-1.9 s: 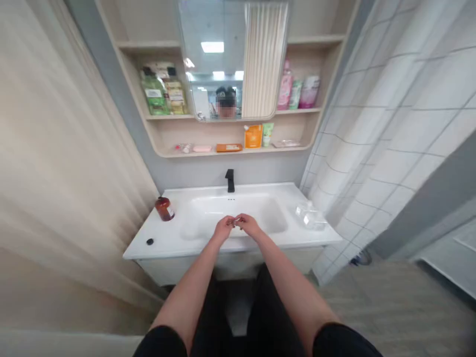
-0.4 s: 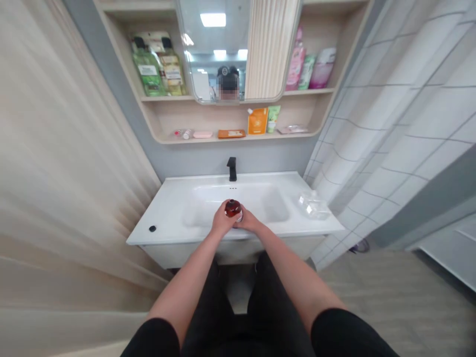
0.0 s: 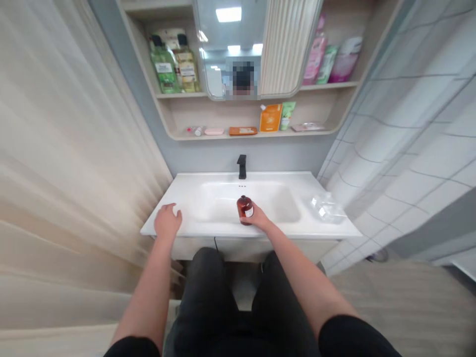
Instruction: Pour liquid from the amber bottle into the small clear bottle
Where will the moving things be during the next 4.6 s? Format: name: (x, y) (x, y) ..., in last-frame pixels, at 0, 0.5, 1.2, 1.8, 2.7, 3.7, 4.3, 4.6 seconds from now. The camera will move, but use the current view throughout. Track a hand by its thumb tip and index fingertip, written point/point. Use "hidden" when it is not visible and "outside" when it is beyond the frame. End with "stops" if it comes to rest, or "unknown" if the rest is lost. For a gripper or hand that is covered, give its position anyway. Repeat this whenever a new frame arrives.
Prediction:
amber bottle with white label: (245, 209) (245, 209) (248, 229) (251, 236) (280, 226) (323, 215) (313, 218) (264, 239)
small black bottle cap: (175, 216) (193, 210) (242, 216) (246, 226) (280, 215) (330, 204) (317, 211) (257, 233)
left hand: (182, 212)/(178, 205) (199, 212)/(194, 209) (244, 219)/(240, 216) (241, 225)/(239, 207) (243, 220)/(242, 206) (219, 221)/(216, 223) (219, 222)/(219, 223) (260, 234)/(266, 224)
right hand: (241, 219)/(244, 204) (240, 220)/(244, 205) (240, 242)/(248, 220) (242, 254)/(248, 227) (269, 237)/(280, 218) (306, 237)/(315, 242) (302, 223)/(320, 217) (258, 250)/(262, 230)

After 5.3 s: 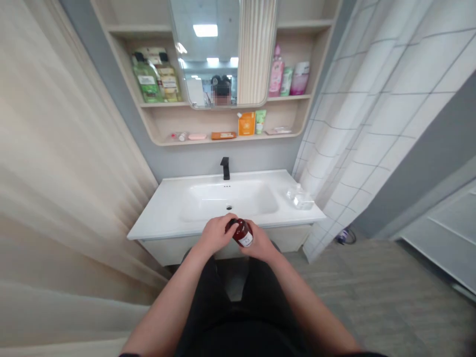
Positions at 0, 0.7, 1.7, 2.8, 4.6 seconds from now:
amber bottle with white label: (242, 233) (255, 226) hidden (297, 205) hidden
small black bottle cap: (233, 223) (194, 214) (169, 213) stops
small clear square bottle: (303, 202) (303, 202) hidden hidden (206, 224)
left hand: (236, 226)/(240, 222) (199, 212)/(198, 212) (171, 214)/(168, 211) (172, 214)/(168, 212) (213, 233)/(204, 220)
right hand: (241, 248)/(238, 225) (248, 238)/(256, 220) unknown

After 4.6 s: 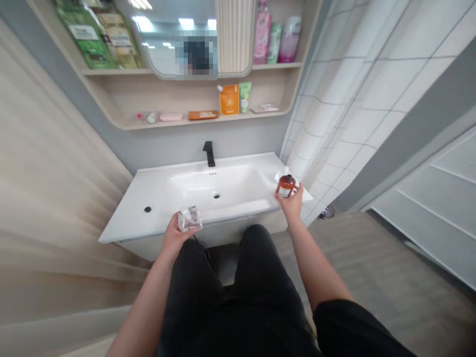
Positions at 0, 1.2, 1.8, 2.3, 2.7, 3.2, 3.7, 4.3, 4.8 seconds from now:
small clear square bottle: (190, 219) (222, 229) (219, 231) (220, 232) (220, 234) (221, 232) (226, 225) (233, 221) (229, 221)
white pump top with tube: (185, 213) (218, 219) (215, 222) (216, 226) (209, 218) (205, 219) (134, 224) (124, 221) (124, 220)
left hand: (199, 227)/(188, 214) (214, 228)/(216, 208) (223, 231)/(219, 206) (226, 238)/(222, 211) (216, 226)/(210, 214) (210, 226)/(208, 217) (144, 223)/(135, 222) (129, 220)/(125, 219) unknown

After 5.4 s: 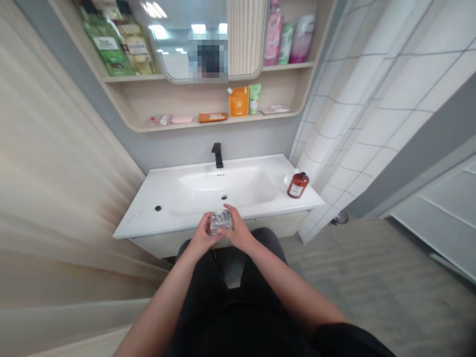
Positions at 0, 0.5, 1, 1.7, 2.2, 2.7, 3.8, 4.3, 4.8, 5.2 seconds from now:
amber bottle with white label: (297, 185) (297, 185) (298, 185) (225, 189) (223, 191) stops
small clear square bottle: (221, 222) (208, 222) (204, 217) (200, 189) (203, 186) (206, 188) stops
left hand: (225, 234)/(218, 217) (213, 230)/(205, 215) (209, 224)/(200, 211) (207, 192)/(197, 185) (210, 191)/(201, 182) (211, 194)/(203, 183) (208, 195)/(207, 183) stops
right hand: (214, 231)/(221, 209) (287, 195)/(300, 191) (288, 188)/(303, 184) (221, 195)/(224, 183) (222, 199)/(223, 186) stops

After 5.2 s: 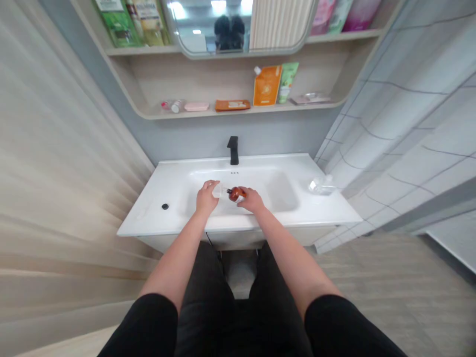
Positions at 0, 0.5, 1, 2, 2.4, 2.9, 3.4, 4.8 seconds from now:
small clear square bottle: (219, 191) (218, 191) (218, 191) (219, 191) (219, 191) (220, 190) (219, 191) (223, 181)
left hand: (216, 195)/(220, 182) (215, 196)/(220, 182) (215, 196)/(221, 182) (213, 197)/(220, 182) (213, 197)/(220, 182) (213, 197)/(220, 183) (212, 197)/(221, 182) (214, 183)/(227, 173)

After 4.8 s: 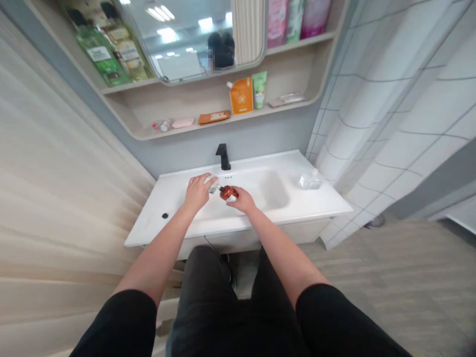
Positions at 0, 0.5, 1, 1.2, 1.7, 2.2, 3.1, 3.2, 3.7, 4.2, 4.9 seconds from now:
amber bottle with white label: (228, 192) (230, 191) (229, 189) (230, 189) (232, 187) (232, 187) (232, 187) (233, 187) (232, 188) (235, 188) (317, 196)
small clear square bottle: (213, 186) (214, 183) (216, 179) (218, 175) (222, 167) (224, 165) (226, 164) (227, 165) (219, 170) (214, 185) (209, 203)
left hand: (205, 189)/(217, 179) (207, 184)/(220, 176) (210, 181)/(224, 174) (211, 180)/(226, 174) (217, 176)/(231, 173) (221, 175)/(234, 173) (225, 176)/(236, 175) (225, 176)/(237, 175) (213, 181)/(223, 169) unknown
right hand: (227, 204)/(229, 188) (226, 201)/(230, 184) (226, 200)/(230, 183) (226, 199)/(231, 182) (226, 197)/(233, 180) (226, 197)/(234, 180) (227, 196)/(235, 179) (227, 196)/(235, 179) (226, 198)/(233, 181) (228, 196)/(236, 182) (305, 197)/(321, 190)

